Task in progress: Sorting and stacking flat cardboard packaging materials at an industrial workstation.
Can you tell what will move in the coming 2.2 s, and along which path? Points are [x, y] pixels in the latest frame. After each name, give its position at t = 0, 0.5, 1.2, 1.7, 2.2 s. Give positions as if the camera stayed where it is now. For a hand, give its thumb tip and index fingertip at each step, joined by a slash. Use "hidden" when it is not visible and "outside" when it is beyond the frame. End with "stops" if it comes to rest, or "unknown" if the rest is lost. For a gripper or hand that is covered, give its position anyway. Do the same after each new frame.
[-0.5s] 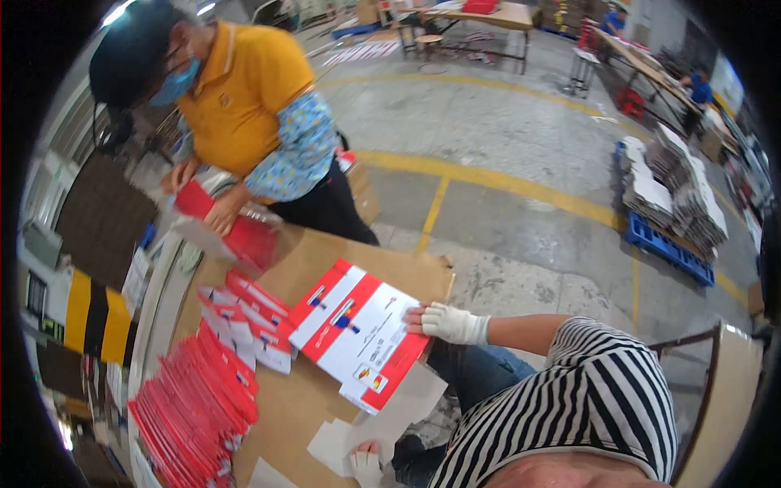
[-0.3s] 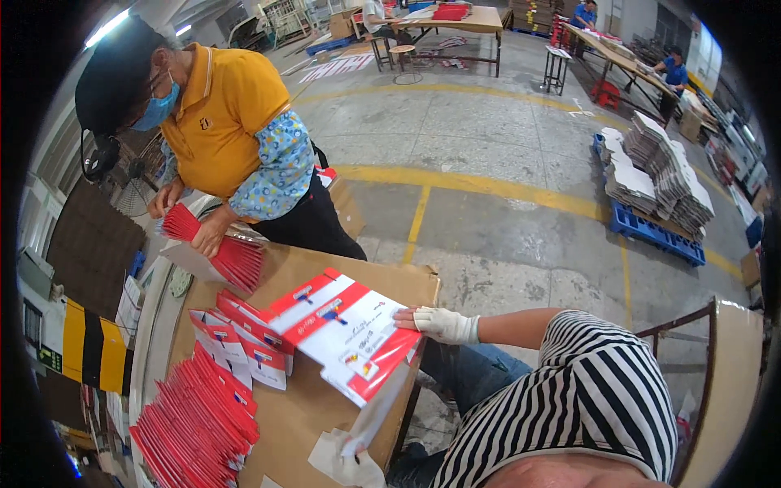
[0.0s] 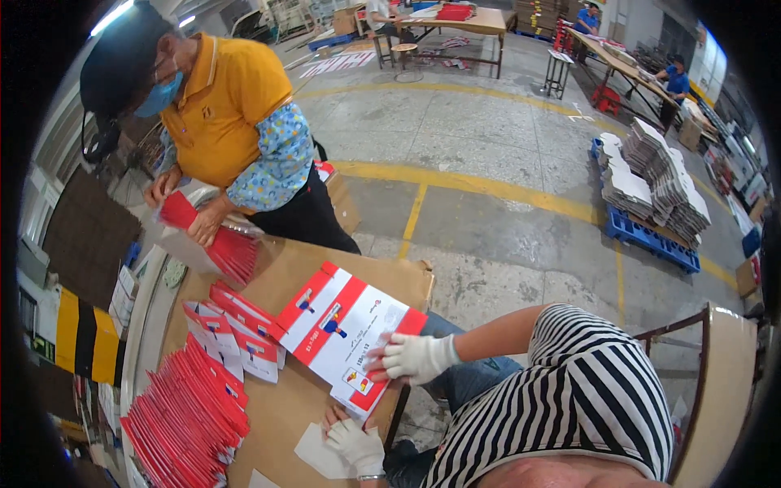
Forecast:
red and white printed flat carton: [354, 340] [366, 334] [369, 326] stops
left hand: [361, 419]/[333, 409] [361, 455]/[308, 456] [351, 417]/[326, 406] [378, 404]/[355, 384] [380, 404]/[359, 383]
right hand: [405, 380]/[372, 375] [422, 373]/[390, 371] [415, 359]/[385, 363] [411, 361]/[386, 366] [418, 364]/[394, 369]

